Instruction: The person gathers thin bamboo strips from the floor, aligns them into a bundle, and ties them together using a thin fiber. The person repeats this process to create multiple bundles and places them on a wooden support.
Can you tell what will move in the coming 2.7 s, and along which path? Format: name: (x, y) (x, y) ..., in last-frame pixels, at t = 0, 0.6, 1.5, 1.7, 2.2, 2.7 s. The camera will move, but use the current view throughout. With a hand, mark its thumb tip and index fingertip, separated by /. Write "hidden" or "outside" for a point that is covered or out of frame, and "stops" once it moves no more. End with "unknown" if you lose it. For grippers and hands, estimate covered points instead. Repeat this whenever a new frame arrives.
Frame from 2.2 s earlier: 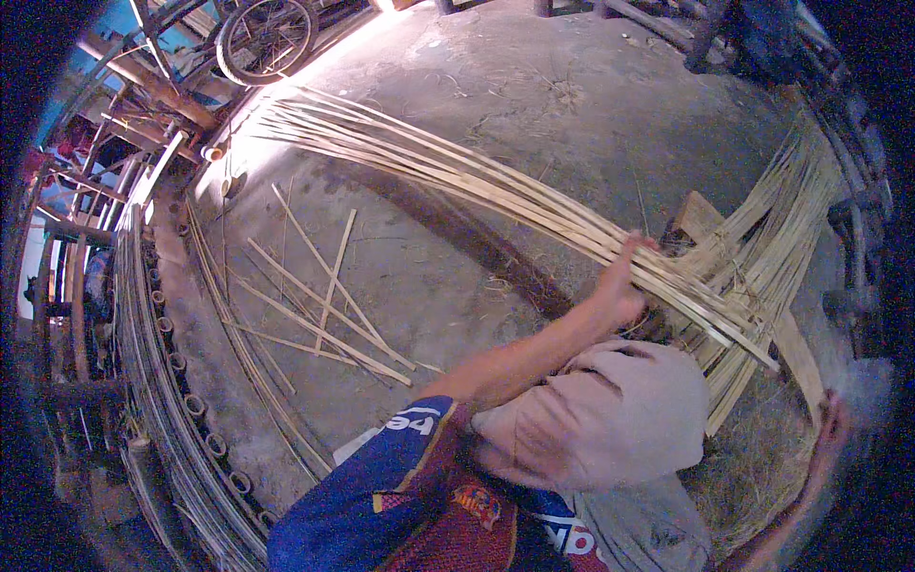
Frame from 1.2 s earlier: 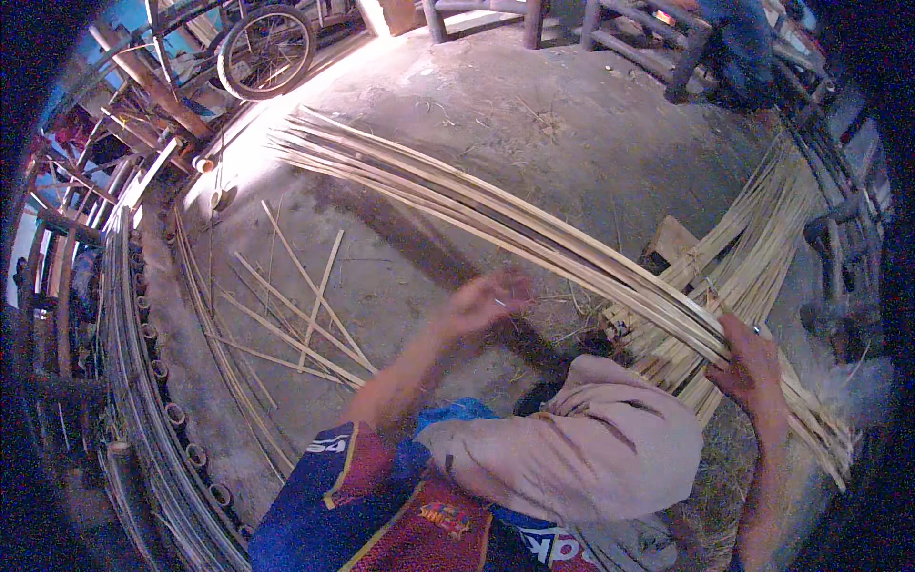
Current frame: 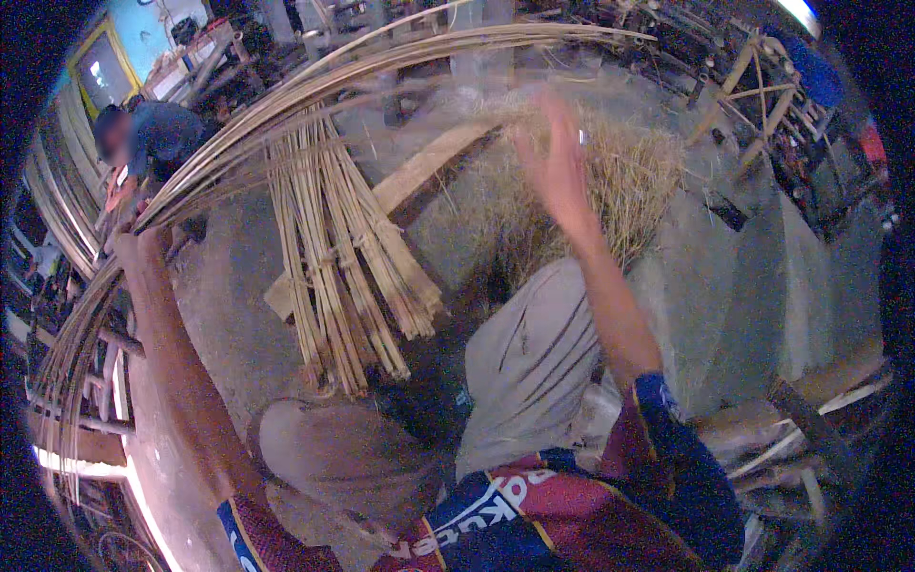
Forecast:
bundle of long thin bamboo strips: (236, 136) (247, 148) (265, 231) (278, 232) (306, 255) (329, 269)
left hand: (120, 199)/(126, 189) (119, 208)/(124, 191) (159, 372)/(164, 364) (169, 388)/(174, 382) (181, 391)/(186, 385) (183, 403)/(189, 398)
right hand: (516, 143)/(541, 105) (560, 165)/(563, 158) (464, 81)/(471, 69) (456, 34)/(463, 22) (403, 104)/(405, 92) (526, 65)/(529, 62)

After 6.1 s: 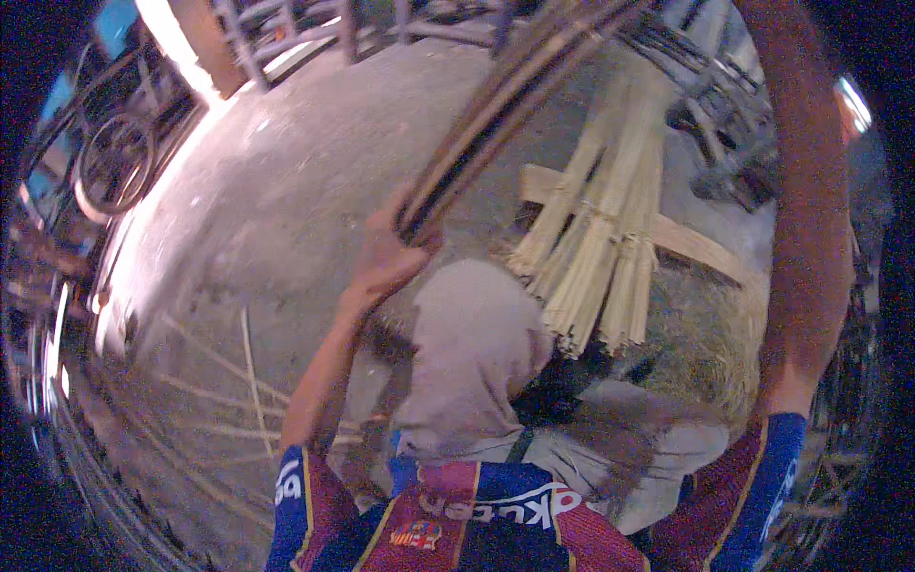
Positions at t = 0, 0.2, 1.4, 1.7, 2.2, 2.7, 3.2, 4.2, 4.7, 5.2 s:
bundle of long thin bamboo strips: (508, 93) (516, 69) (632, 228) (644, 258) (660, 261) (642, 252) (635, 268) stops
left hand: (435, 229)/(415, 197) (430, 241)/(407, 207) (651, 213)/(648, 215) (645, 253)/(642, 258) (655, 263)/(655, 273) (646, 251)/(646, 263) (639, 280)/(625, 284) (628, 301)/(624, 303) (620, 299)/(620, 306) (621, 298)/(635, 317)

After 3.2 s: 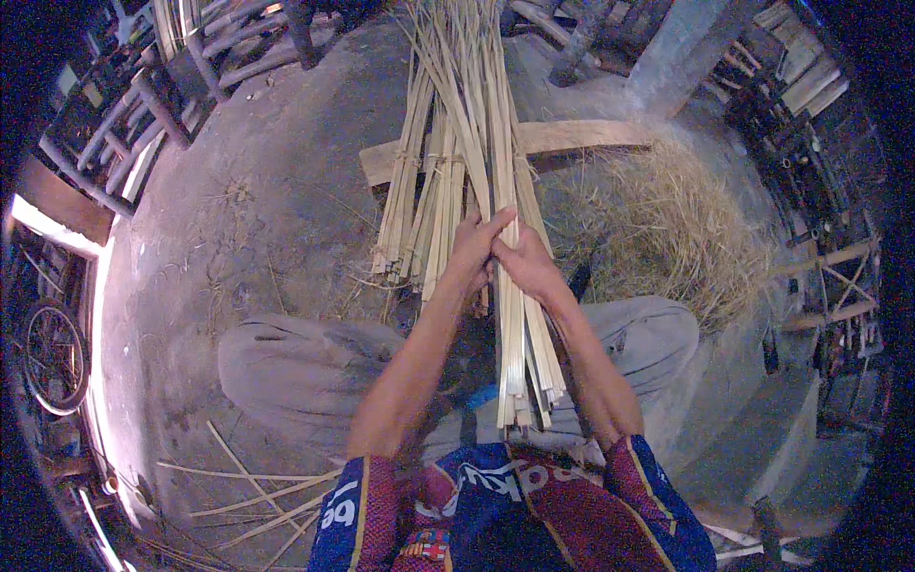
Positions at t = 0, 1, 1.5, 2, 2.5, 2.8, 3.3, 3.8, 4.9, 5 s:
bundle of long thin bamboo strips: (497, 193) (503, 202) (506, 200) (504, 197) (501, 187) (497, 187) (498, 179) (503, 179) (563, 134) (552, 145)
left hand: (506, 205)/(500, 214) (508, 230)/(510, 231) (501, 231)/(508, 237) (500, 231)/(527, 241) (499, 238)/(521, 243) (501, 241)/(519, 246) (505, 216)/(520, 226) (523, 221)/(532, 227) (578, 126)/(580, 130) (562, 137)/(563, 142)
right hand: (486, 239)/(493, 226) (532, 250)/(532, 245) (541, 244)/(534, 248) (548, 253)/(535, 257) (534, 258)/(525, 262) (533, 257)/(524, 262) (525, 239)/(519, 239) (527, 246)/(534, 236) (578, 262)/(585, 239) (558, 251)/(561, 236)

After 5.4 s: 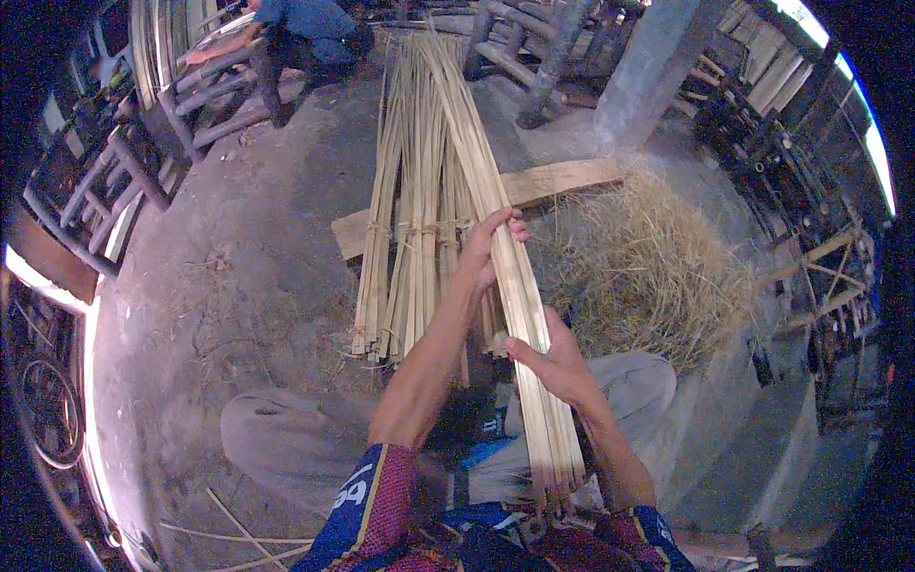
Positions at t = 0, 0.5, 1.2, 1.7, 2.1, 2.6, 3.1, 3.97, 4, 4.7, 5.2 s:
bundle of long thin bamboo strips: (496, 222) (509, 266) (543, 266) (506, 270) (493, 272) (494, 274) (492, 286) (496, 280) (499, 279) (486, 253) (483, 240)
left hand: (507, 210)/(515, 216) (528, 274)/(541, 272) (557, 256)/(561, 255) (525, 270)/(533, 262) (502, 269)/(517, 261) (505, 277)/(517, 268) (506, 280)/(516, 273) (510, 281)/(516, 280) (510, 281)/(516, 279) (518, 295)/(517, 301) (508, 286)/(507, 296)
right hand: (511, 337)/(523, 309) (519, 321)/(515, 316) (688, 520)/(698, 445) (616, 471)/(620, 410) (580, 386)/(578, 364) (552, 360)/(556, 356) (536, 371)/(540, 361) (519, 360)/(503, 357) (518, 361)/(500, 356) (508, 380)/(499, 369) (491, 369)/(486, 359)

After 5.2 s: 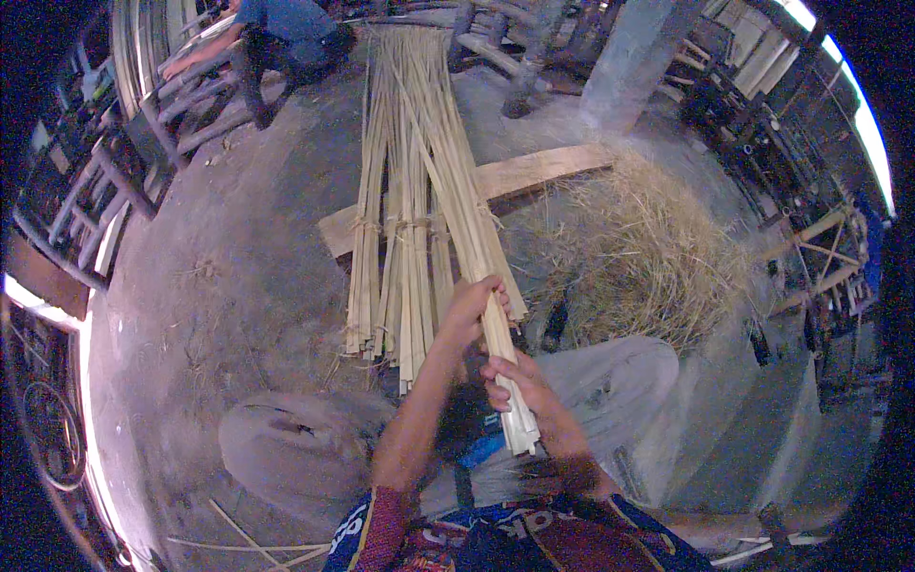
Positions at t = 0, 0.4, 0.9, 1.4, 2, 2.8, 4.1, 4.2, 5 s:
bundle of long thin bamboo strips: (469, 229) (464, 221) (468, 229) (477, 243) (488, 273) (388, 244) (386, 328) (392, 328) (374, 333)
left hand: (498, 276)/(497, 285) (500, 272)/(499, 283) (496, 282)/(493, 289) (511, 265)/(518, 268) (506, 261)/(508, 264) (407, 258)/(422, 259) (406, 365)/(410, 367) (415, 365)/(420, 366) outside/(256, 559)
right hand: (486, 362)/(480, 352) (492, 366)/(486, 354) (489, 365)/(480, 355) (512, 359)/(505, 355) (557, 444)/(551, 382) (480, 215)/(449, 234) (382, 305)/(372, 261) (387, 313)/(375, 267) (377, 345)/(354, 297)

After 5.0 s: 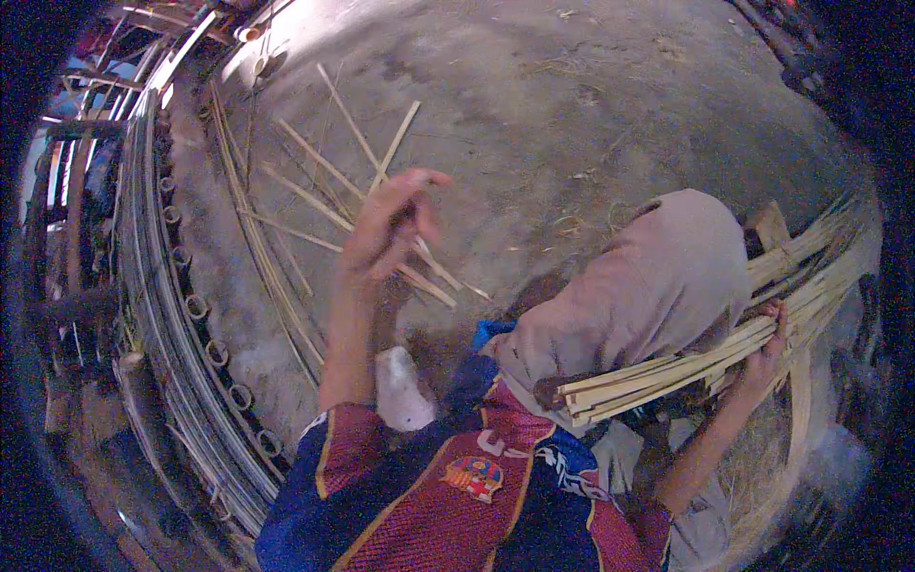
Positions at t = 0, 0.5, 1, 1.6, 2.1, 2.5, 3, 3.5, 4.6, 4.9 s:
bundle of long thin bamboo strips: (758, 333) (758, 324) (769, 306) (825, 303) (834, 306) (828, 297) (835, 293) (838, 305) stops
left hand: (408, 203)/(435, 203) (499, 228)/(499, 231) (828, 343)/(832, 291) (800, 324)/(785, 318) (799, 309)/(792, 302) (786, 297)/(778, 292) (783, 278)/(777, 275) (788, 285)/(780, 285) stops
right hand: (759, 347)/(778, 302) (777, 304)/(770, 304) (774, 297)/(770, 294) (836, 278)/(828, 268) (764, 443)/(765, 446) (680, 439)/(677, 443) (768, 480)/(759, 480) (704, 564)/(706, 565) (682, 546)/(688, 548) (676, 556)/(679, 559)

